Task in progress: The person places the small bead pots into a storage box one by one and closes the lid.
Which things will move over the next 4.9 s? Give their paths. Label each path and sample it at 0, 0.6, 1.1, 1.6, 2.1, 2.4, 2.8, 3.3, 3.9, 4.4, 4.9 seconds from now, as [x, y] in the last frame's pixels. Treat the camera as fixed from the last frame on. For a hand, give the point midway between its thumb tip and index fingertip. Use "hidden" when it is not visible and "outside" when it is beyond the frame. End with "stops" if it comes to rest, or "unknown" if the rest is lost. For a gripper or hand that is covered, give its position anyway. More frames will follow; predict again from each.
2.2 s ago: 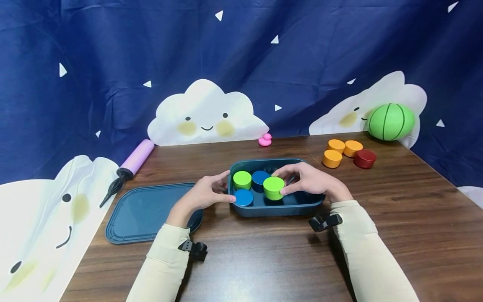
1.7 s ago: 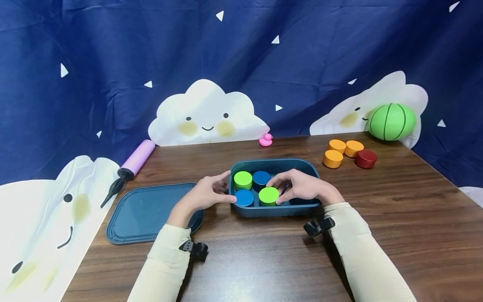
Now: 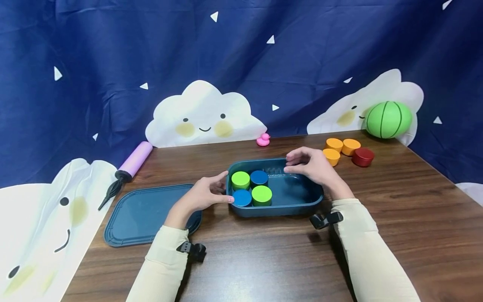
orange bead pot: [331, 156] [331, 156] [331, 156] [330, 157] [329, 157] [329, 156] [329, 156] [329, 156] [329, 150] [310, 144] [283, 158]
right hand: [291, 163] [326, 146] [341, 151] [342, 156] [341, 156] [340, 155] [340, 154] [339, 155] [338, 148] [320, 142] [293, 155]

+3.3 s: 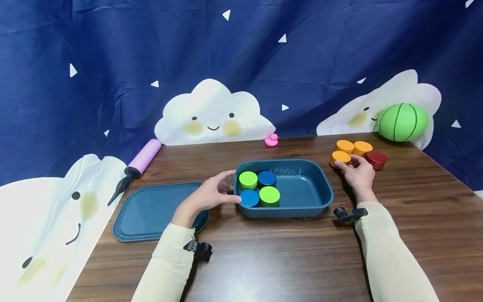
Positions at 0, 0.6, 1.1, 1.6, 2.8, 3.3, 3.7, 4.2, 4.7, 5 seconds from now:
orange bead pot: [340, 159] [340, 152] [321, 146] [292, 159] [284, 175] stops
right hand: [350, 157] [349, 150] [330, 143] [302, 156] [292, 173] [293, 177] [294, 178] [294, 175] [313, 155] [337, 147]

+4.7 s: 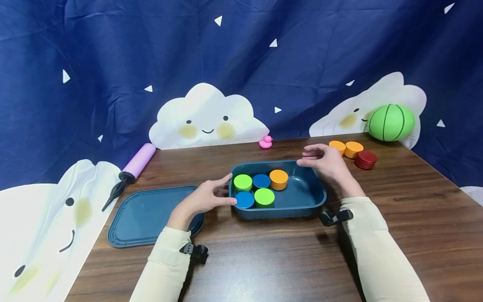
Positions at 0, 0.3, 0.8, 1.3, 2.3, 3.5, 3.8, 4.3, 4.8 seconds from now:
red bead pot: [366, 159] [366, 159] [366, 159] [366, 159] [365, 159] [366, 158] [364, 155] [356, 144] [322, 147]
right hand: [306, 155] [328, 147] [365, 146] [378, 152] [373, 157] [373, 155] [370, 152] [362, 141] [331, 146]

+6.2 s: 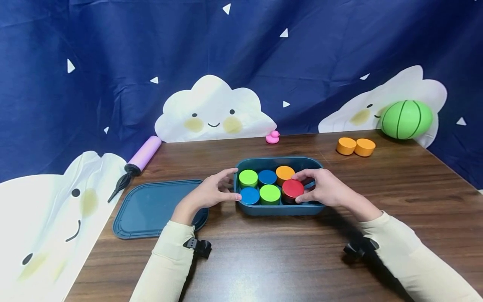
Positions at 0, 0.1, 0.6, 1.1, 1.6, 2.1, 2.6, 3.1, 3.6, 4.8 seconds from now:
right hand: [299, 189] [298, 189] [297, 191] [297, 191] [334, 151] [374, 147] stops

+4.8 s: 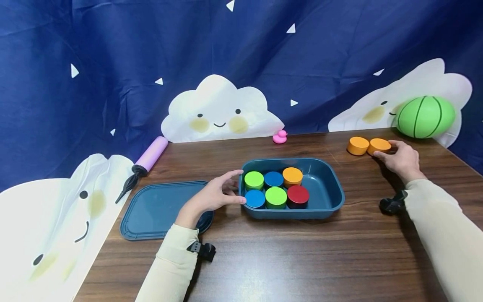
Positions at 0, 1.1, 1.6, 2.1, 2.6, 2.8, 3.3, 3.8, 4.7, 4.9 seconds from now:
orange bead pot: [379, 147] [360, 148] [332, 163] [319, 168] [316, 173] [316, 174] [315, 177] stops
right hand: [389, 145] [370, 148] [340, 161] [328, 167] [326, 171] [326, 171] [323, 174] [322, 177] [325, 169] [336, 160]

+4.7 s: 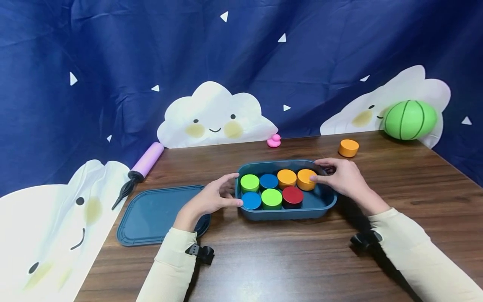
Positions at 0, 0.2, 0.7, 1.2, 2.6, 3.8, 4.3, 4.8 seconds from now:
orange bead pot: [348, 148] [348, 148] [348, 148] [348, 148] [347, 148] [332, 164] [326, 167] [322, 179]
right hand: [318, 170] [328, 161] [360, 154] [364, 152] [356, 146] [343, 163] [337, 165] [328, 177]

